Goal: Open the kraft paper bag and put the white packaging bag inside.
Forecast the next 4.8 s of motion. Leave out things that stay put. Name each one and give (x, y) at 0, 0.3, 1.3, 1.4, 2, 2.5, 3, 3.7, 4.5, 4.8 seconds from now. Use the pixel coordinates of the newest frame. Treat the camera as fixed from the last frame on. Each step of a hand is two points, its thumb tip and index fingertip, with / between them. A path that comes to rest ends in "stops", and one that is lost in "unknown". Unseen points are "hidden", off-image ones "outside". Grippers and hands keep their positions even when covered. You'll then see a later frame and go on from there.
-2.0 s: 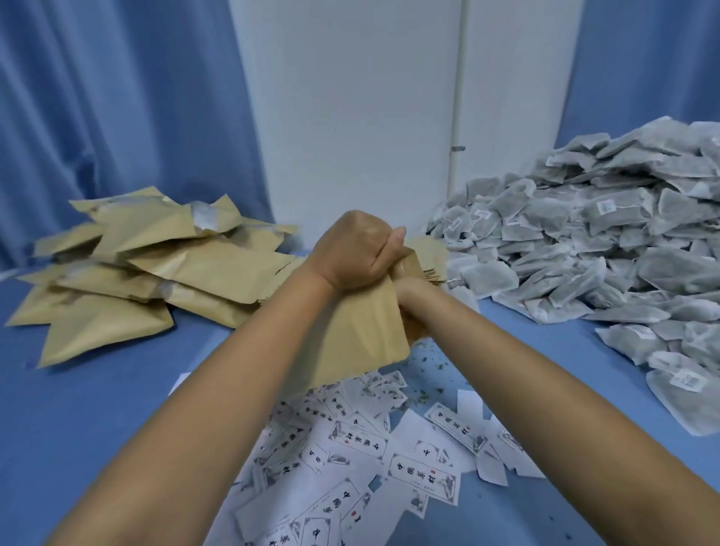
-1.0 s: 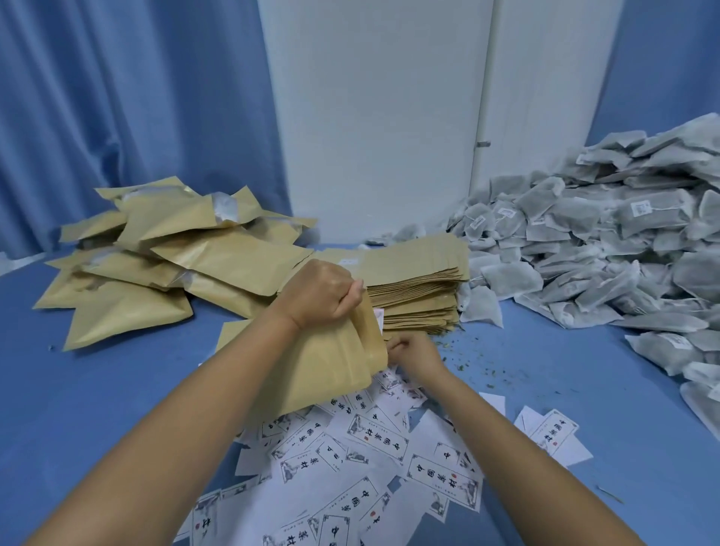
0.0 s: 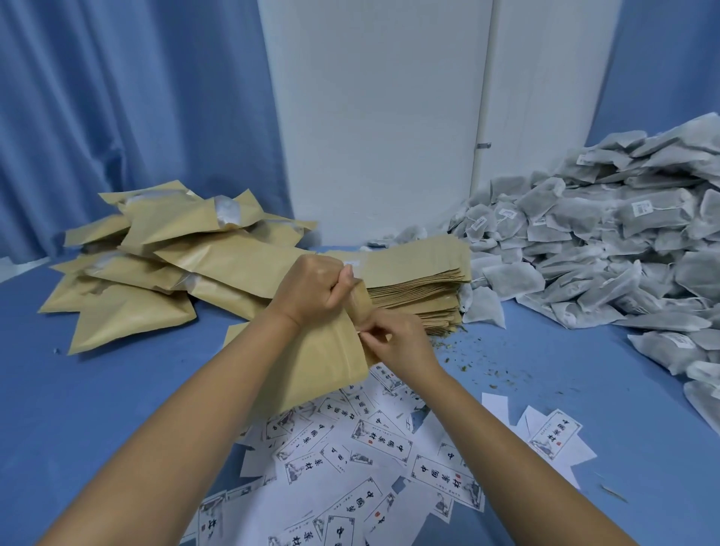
kraft paper bag: (309, 358) (323, 366) (377, 257) (407, 253) (397, 284) (393, 287) (396, 293) (402, 294) (407, 297) (409, 297)
left hand: (347, 258)/(328, 291) (373, 278)/(351, 304) (403, 307)/(393, 262) (391, 304)/(333, 268) (381, 347)/(371, 334) (375, 346)/(365, 332) (379, 344)/(372, 332) (387, 346)/(380, 334) (392, 345)/(390, 343) (393, 345)/(394, 347)
right hand: (364, 329)/(362, 330) (331, 349)/(339, 368) (421, 274)/(409, 265) (435, 275)/(424, 263) (452, 327)/(449, 324) (435, 330)/(440, 334) (430, 328)/(432, 330) (423, 329)/(426, 340) (403, 336)/(409, 351) (398, 343)/(411, 359)

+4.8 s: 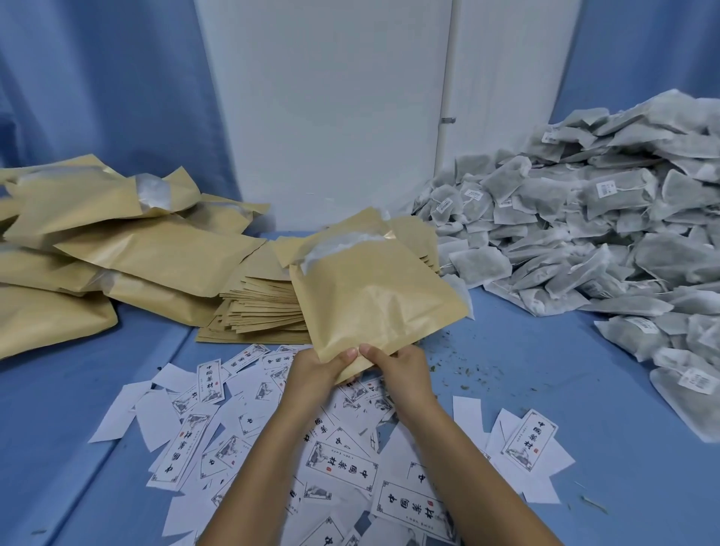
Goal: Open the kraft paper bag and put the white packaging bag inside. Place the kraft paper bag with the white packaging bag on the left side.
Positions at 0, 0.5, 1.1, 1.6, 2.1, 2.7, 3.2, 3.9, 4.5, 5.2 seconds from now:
kraft paper bag: (371, 293) (376, 288) (375, 290) (372, 286) (337, 267) (122, 133) (105, 172) stops
kraft paper bag: (268, 262) (268, 262) (268, 262) (268, 262) (268, 262) (268, 262) (268, 262) (342, 380) (366, 436) (374, 422)
left hand: (354, 349)/(355, 351) (349, 351)/(349, 362) (339, 352)/(343, 351) (323, 342)/(325, 347) (260, 302)/(263, 286) outside (193, 273)/(202, 263) (314, 407)/(334, 370) (466, 364)/(435, 353) (438, 370)/(427, 333)
right hand: (359, 346)/(374, 366) (355, 351)/(364, 367) (409, 324)/(413, 324) (437, 313)/(430, 317) (394, 299)/(391, 275) (163, 193)/(160, 199) (276, 309)/(308, 291) (422, 327)/(425, 327) (446, 356)/(423, 356) (439, 377)/(423, 371)

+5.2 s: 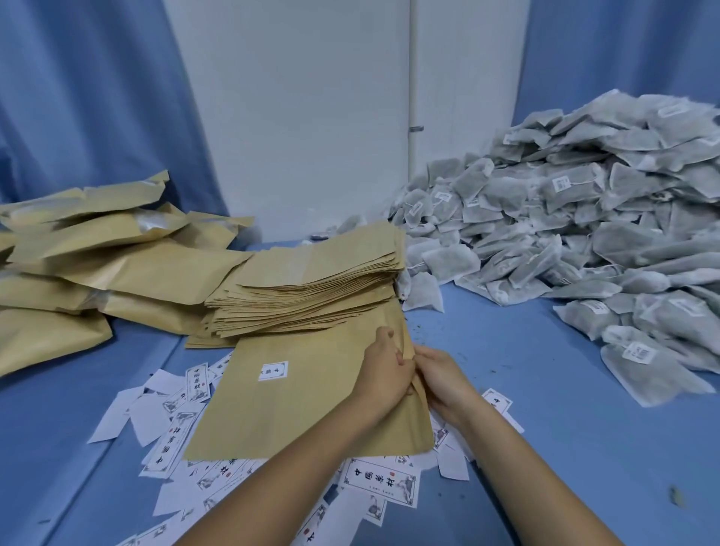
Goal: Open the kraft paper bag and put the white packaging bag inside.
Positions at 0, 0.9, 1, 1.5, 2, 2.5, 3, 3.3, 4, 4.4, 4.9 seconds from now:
kraft paper bag: (309, 388) (320, 388) (321, 384) (298, 343) (344, 362) (343, 337) (347, 331) (346, 342) (366, 342) (398, 342) (399, 338)
handful of white sachets: (439, 275) (439, 275) (439, 275) (439, 275) (439, 275) (439, 275) (431, 264) (453, 261) hidden hidden hidden
handful of white sachets: hidden hidden hidden hidden hidden (524, 265) (524, 265) (524, 265) (524, 265) (524, 265) (510, 257)
left hand: (402, 358)/(393, 326) (398, 345)/(401, 356) (397, 341)/(400, 354) (403, 312)/(402, 327) (389, 299)/(389, 313) (379, 262)/(379, 271) (384, 268)/(382, 275) (393, 270)/(391, 280) (412, 263)/(408, 275) (446, 272)/(447, 279) (445, 266)/(441, 278)
right hand: (404, 364)/(387, 360) (405, 365)/(399, 350) (414, 369)/(406, 353) (407, 332)/(395, 340) (358, 347)/(357, 347) (428, 286)/(431, 268) (423, 280)/(423, 284) (444, 268)/(438, 254) (443, 271)/(431, 267) (533, 283)/(518, 253) (528, 266)/(525, 261)

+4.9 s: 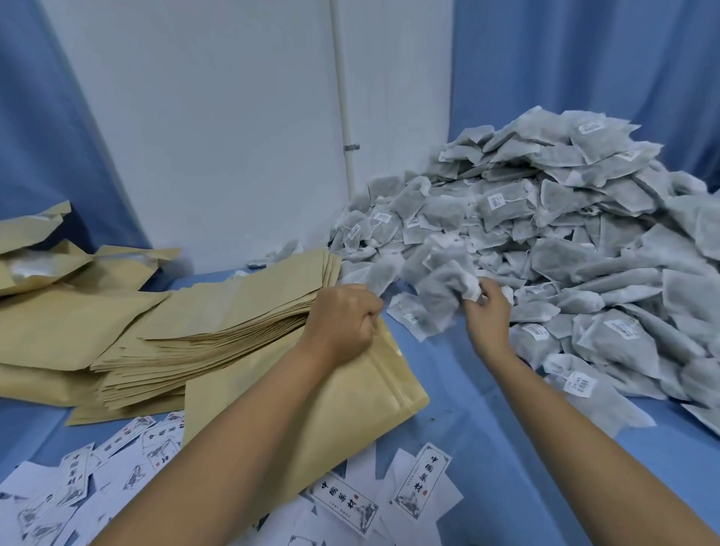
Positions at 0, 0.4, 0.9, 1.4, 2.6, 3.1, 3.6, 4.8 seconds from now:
kraft paper bag: (306, 411) (274, 437) (211, 436) (160, 451) (157, 397) (252, 314) (236, 327) (247, 330)
handful of white sachets: (444, 287) (398, 334) hidden hidden hidden hidden hidden hidden
left hand: (363, 313)/(361, 325) (334, 320)/(331, 332) (323, 375)/(323, 384) (254, 338)/(257, 344) (282, 420)/(269, 428) (223, 362)/(232, 368) (216, 377)/(200, 367) (236, 381)/(219, 367)
right hand: (465, 295)/(462, 289) (398, 355)/(380, 334) unknown

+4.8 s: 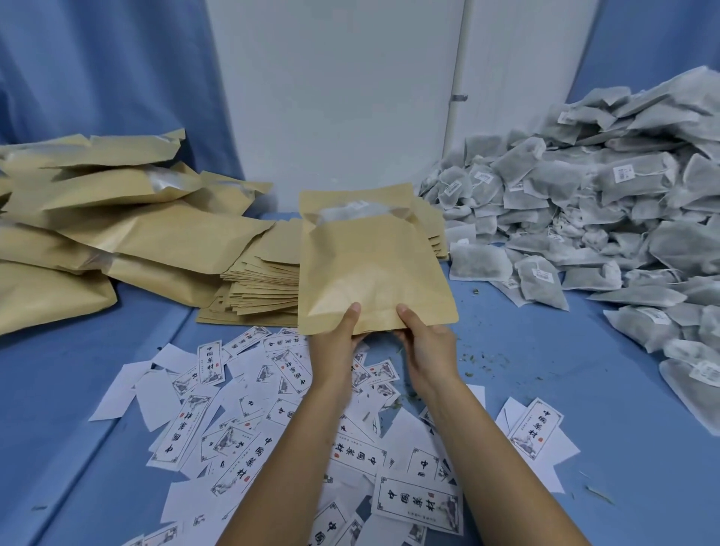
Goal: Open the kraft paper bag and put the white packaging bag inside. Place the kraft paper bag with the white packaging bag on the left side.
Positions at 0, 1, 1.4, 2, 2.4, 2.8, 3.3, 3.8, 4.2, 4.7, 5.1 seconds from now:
kraft paper bag: (371, 261) (406, 254) (414, 253) (410, 252) (409, 251) (404, 254) (398, 254) (381, 251) (256, 236) (63, 145) (62, 287)
left hand: (359, 306)/(339, 292) (365, 310)/(371, 321) (373, 316)/(384, 323) (365, 313)/(377, 322) (362, 310)/(372, 325) (354, 308)/(360, 332) (343, 307)/(355, 324) (338, 310)/(339, 306) (167, 292)/(179, 286) outside (122, 224)/(140, 246)
right hand: (395, 309)/(396, 305) (381, 320)/(389, 334) (377, 315)/(376, 323) (393, 309)/(398, 304) (408, 304)/(412, 302) (423, 298)/(427, 301) (434, 297)/(439, 301) (443, 311)/(432, 310) (306, 286)/(307, 276) (109, 159)/(126, 160) (140, 245)/(136, 257)

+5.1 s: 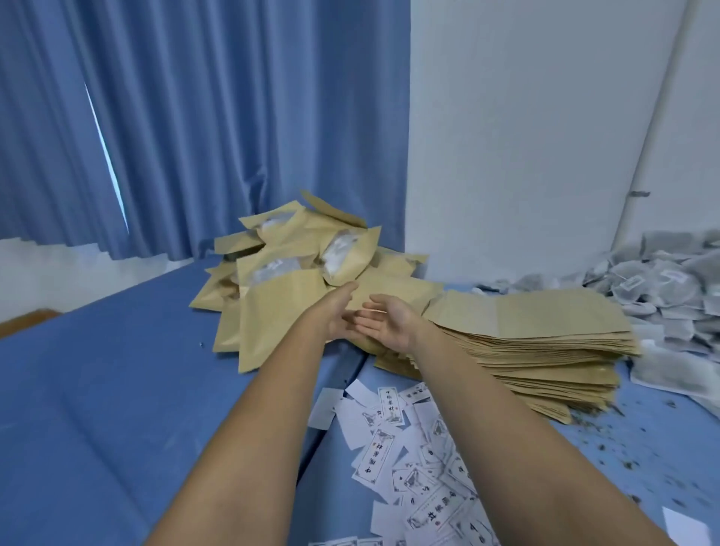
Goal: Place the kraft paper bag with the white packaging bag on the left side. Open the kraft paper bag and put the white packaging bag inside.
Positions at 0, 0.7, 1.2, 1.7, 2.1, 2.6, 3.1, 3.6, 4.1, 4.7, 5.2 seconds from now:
kraft paper bag: (526, 314) (526, 314) (526, 314) (526, 314) (526, 314) (526, 314) (526, 314) (526, 319) (542, 371) (480, 445) (473, 450)
left hand: (362, 284)/(360, 300) (597, 325)/(597, 338) outside outside outside outside outside (578, 346)/(582, 333) (630, 454)/(613, 446) (604, 413)/(575, 418) (597, 435)/(601, 407)
right hand: (366, 300)/(359, 308) (585, 334)/(577, 327) outside outside outside outside outside (706, 430)/(713, 394) (648, 393)/(632, 391) (610, 437)/(581, 433) (603, 458)/(598, 469)

